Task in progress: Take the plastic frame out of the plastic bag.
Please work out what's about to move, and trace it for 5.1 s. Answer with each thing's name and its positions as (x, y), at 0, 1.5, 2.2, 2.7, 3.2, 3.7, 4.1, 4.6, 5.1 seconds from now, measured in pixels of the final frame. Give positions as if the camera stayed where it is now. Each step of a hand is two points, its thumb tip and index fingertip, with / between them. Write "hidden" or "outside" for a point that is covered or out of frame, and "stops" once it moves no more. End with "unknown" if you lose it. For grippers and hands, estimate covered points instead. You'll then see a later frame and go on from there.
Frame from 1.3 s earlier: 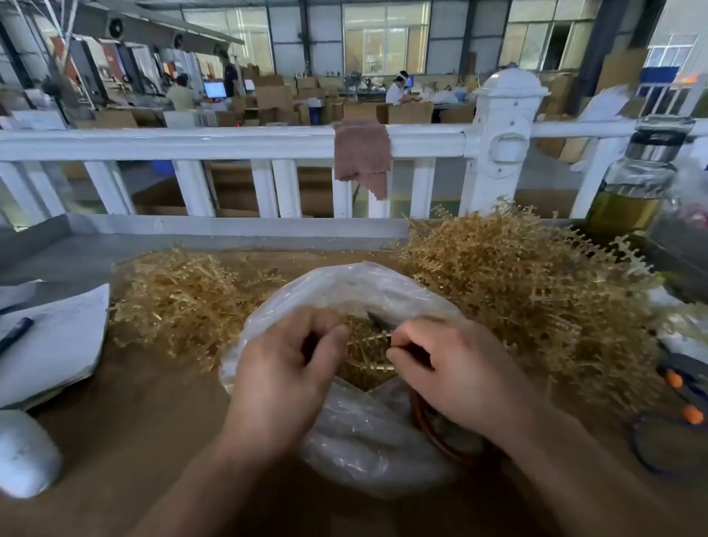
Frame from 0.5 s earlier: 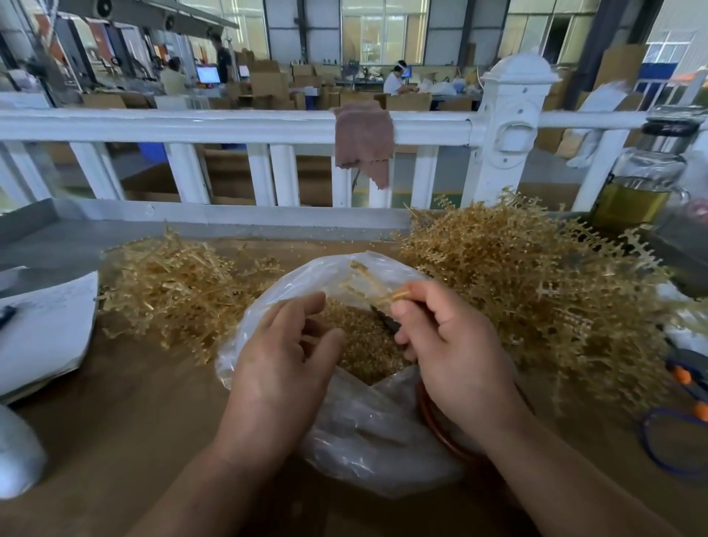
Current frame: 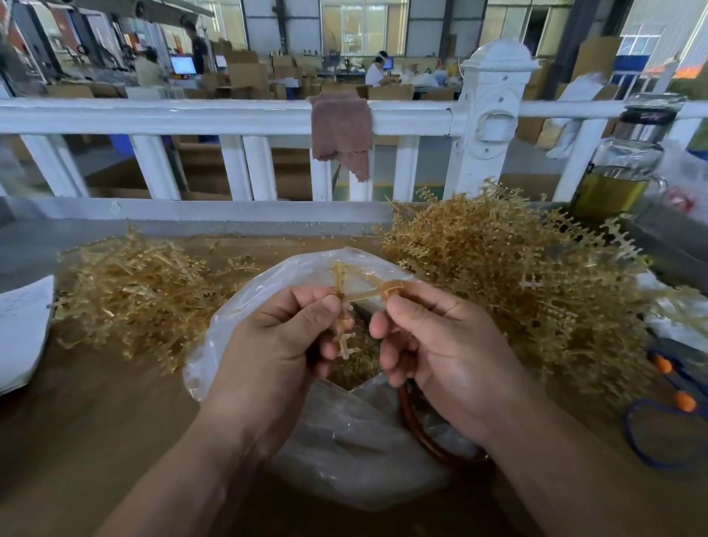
amber branched plastic frame: (356, 293) (359, 287) (373, 311) (370, 314) (361, 302) (355, 298) (361, 307) (340, 291) (290, 266)
scissors with red-brown handles: (406, 390) (406, 390) (406, 390) (406, 390) (406, 390) (406, 390) (406, 390) (406, 390) (411, 364)
left hand: (339, 302)/(342, 304) (341, 316)/(355, 305) (339, 311)/(334, 253) (337, 305)/(353, 325) (345, 307)/(351, 324) (358, 331)/(354, 323) (356, 338)/(357, 333) (344, 315)/(340, 318) (287, 286)/(291, 298)
right hand: (385, 302)/(372, 304) (398, 300)/(387, 284) (382, 318)/(363, 316) (388, 310)/(361, 317) (374, 348)/(356, 326) (381, 321)/(362, 320) (396, 316)/(377, 313) (394, 327)/(386, 324) (416, 382)/(403, 338)

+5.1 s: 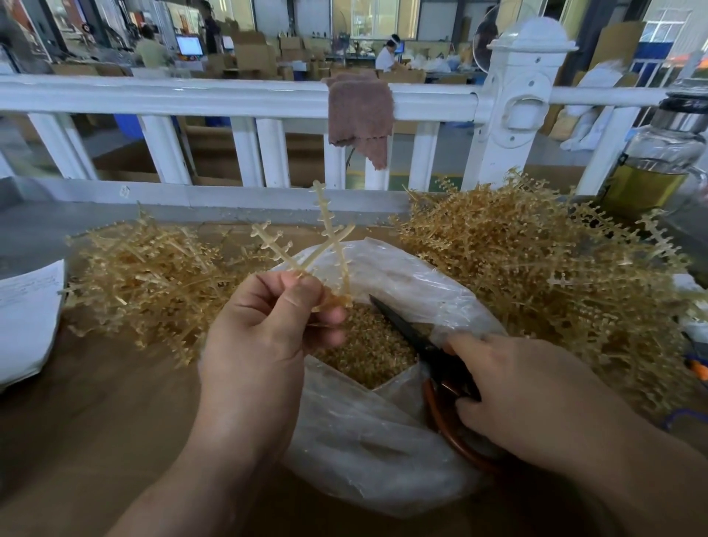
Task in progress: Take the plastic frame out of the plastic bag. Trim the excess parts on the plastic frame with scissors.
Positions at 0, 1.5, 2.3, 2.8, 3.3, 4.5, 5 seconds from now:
amber branched plastic frame: (314, 257) (287, 243) (294, 241) (285, 241) (279, 246) (299, 251) (294, 250)
scissors with red-brown handles: (442, 365) (416, 342) (435, 342) (424, 345) (417, 347) (423, 347) (426, 352)
left hand: (309, 277)/(315, 292) (282, 268)/(290, 283) (283, 265)/(284, 280) (292, 267)/(278, 270) (306, 293)/(292, 286) (306, 282)/(290, 282) (307, 283)/(290, 287)
right hand: (441, 382)/(428, 335) (400, 415)/(381, 327) (405, 406)/(385, 331) (401, 404)/(384, 333) (402, 409)/(384, 336) (403, 393)/(392, 336) (409, 390)/(397, 333)

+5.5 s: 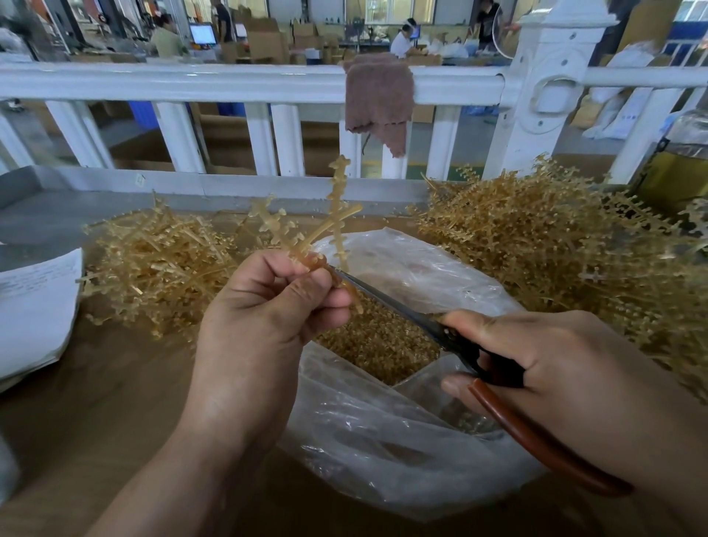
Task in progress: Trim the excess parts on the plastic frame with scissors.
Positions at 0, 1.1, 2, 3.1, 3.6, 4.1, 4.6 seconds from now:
amber branched plastic frame: (316, 237) (310, 240) (323, 240) (327, 241) (325, 240) (320, 247) (331, 241)
scissors with red-brown handles: (469, 351) (455, 348) (461, 344) (461, 343) (462, 344) (459, 345) (469, 341)
left hand: (325, 278)/(314, 282) (308, 274)/(317, 280) (342, 274)/(337, 288) (336, 280)/(341, 291) (339, 278)/(343, 289) (332, 285)/(322, 289) (326, 272)/(330, 282)
right hand: (445, 388)/(429, 345) (436, 380)/(417, 327) (440, 373)/(421, 318) (440, 384)/(423, 323) (439, 376)/(427, 314) (445, 388)/(426, 297) (426, 382)/(415, 288)

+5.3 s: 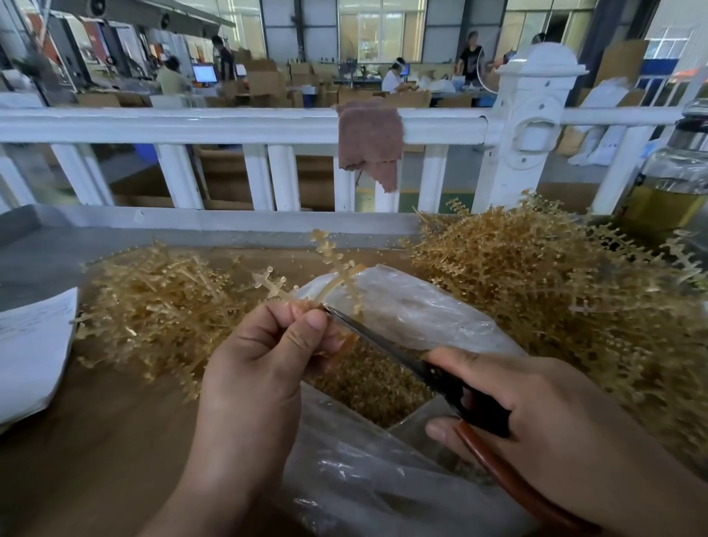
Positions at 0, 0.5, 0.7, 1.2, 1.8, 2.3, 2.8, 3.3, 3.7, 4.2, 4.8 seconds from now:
amber branched plastic frame: (323, 295) (332, 298) (334, 299) (335, 298) (342, 317) (343, 304) (336, 301) (341, 303) (343, 305) (346, 309) (349, 309)
scissors with red-brown handles: (454, 391) (456, 389) (459, 390) (461, 390) (471, 403) (473, 389) (460, 392) (452, 390) (452, 392) stops
left hand: (315, 314)/(323, 329) (321, 318)/(323, 332) (323, 318)/(324, 333) (325, 319)/(328, 336) (321, 323)/(317, 344) (329, 332)/(324, 336) (324, 320)/(315, 330) (333, 327)/(322, 335) (332, 329)/(325, 332) stops
right hand: (439, 445)/(407, 358) (437, 433)/(419, 367) (441, 432)/(419, 370) (443, 443)/(411, 368) (445, 456)/(408, 372) (434, 444)/(421, 398) (448, 453)/(424, 344) (429, 434)/(425, 361) (433, 431)/(431, 361) (431, 434)/(421, 353) (439, 433)/(421, 371)

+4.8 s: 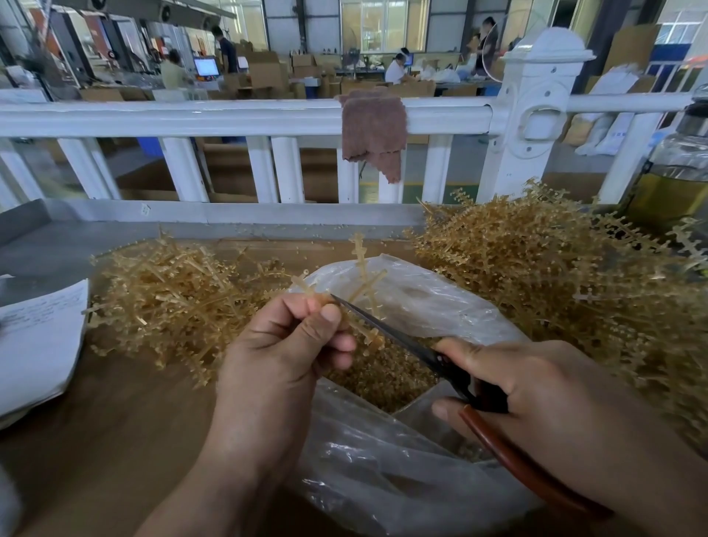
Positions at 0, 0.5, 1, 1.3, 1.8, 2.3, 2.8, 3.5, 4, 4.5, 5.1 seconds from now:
amber branched plastic frame: (354, 295) (358, 296) (364, 303) (367, 303) (367, 311) (370, 304) (373, 313) (378, 317) stops
left hand: (336, 317)/(331, 322) (329, 307)/(329, 311) (336, 307)/(332, 324) (336, 309)/(337, 321) (339, 318)/(345, 327) (327, 308)/(343, 313) (331, 310)/(344, 318) (337, 314)/(351, 323) stops
right hand: (443, 413)/(425, 355) (434, 419)/(420, 344) (433, 426)/(413, 345) (440, 414)/(422, 356) (447, 421)/(428, 363) (441, 426)/(424, 346) (443, 424)/(424, 345) (447, 418)/(432, 362) (439, 418)/(427, 367) (441, 420)/(426, 355) (442, 413)/(438, 369)

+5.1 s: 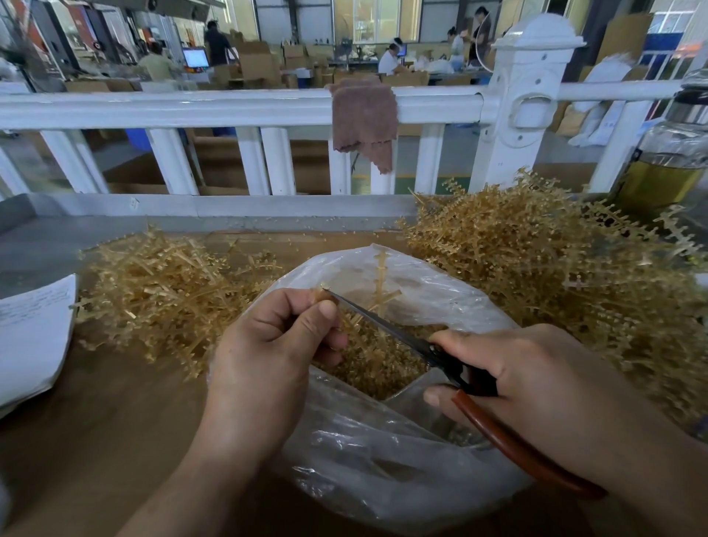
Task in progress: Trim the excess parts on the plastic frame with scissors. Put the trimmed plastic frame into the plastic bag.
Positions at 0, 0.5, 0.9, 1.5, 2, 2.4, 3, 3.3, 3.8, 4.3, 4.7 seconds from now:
amber branched plastic frame: (368, 307) (362, 301) (361, 302) (367, 307) (375, 320) (376, 325) (377, 326) (376, 327) (252, 249) hidden hidden
scissors with red-brown handles: (452, 368) (454, 361) (456, 358) (446, 367) (447, 362) (452, 366) (452, 368) (448, 368) (486, 312) (487, 302) (466, 316)
clear plastic bag of amber bits: (374, 390) (374, 390) (374, 390) (374, 390) (374, 390) (374, 390) (374, 390) (374, 390) (374, 390) (382, 391) (369, 368)
left hand: (325, 304)/(338, 314) (305, 290)/(328, 301) (309, 289)/(318, 291) (318, 290)/(325, 298) (325, 299)/(334, 308) (334, 299)/(338, 308) (328, 305)/(339, 311) (329, 305)/(340, 311) (194, 263)/(185, 276) (302, 306)/(260, 282) (236, 251)/(224, 242)
right hand: (430, 397)/(428, 356) (426, 397)/(412, 332) (425, 393)/(408, 344) (420, 409)/(408, 332) (428, 387)/(410, 333) (429, 401)/(408, 338) (425, 404)/(406, 341) (426, 404)/(408, 333) (467, 325)/(430, 292) (464, 326)/(442, 278) (443, 344)/(428, 298)

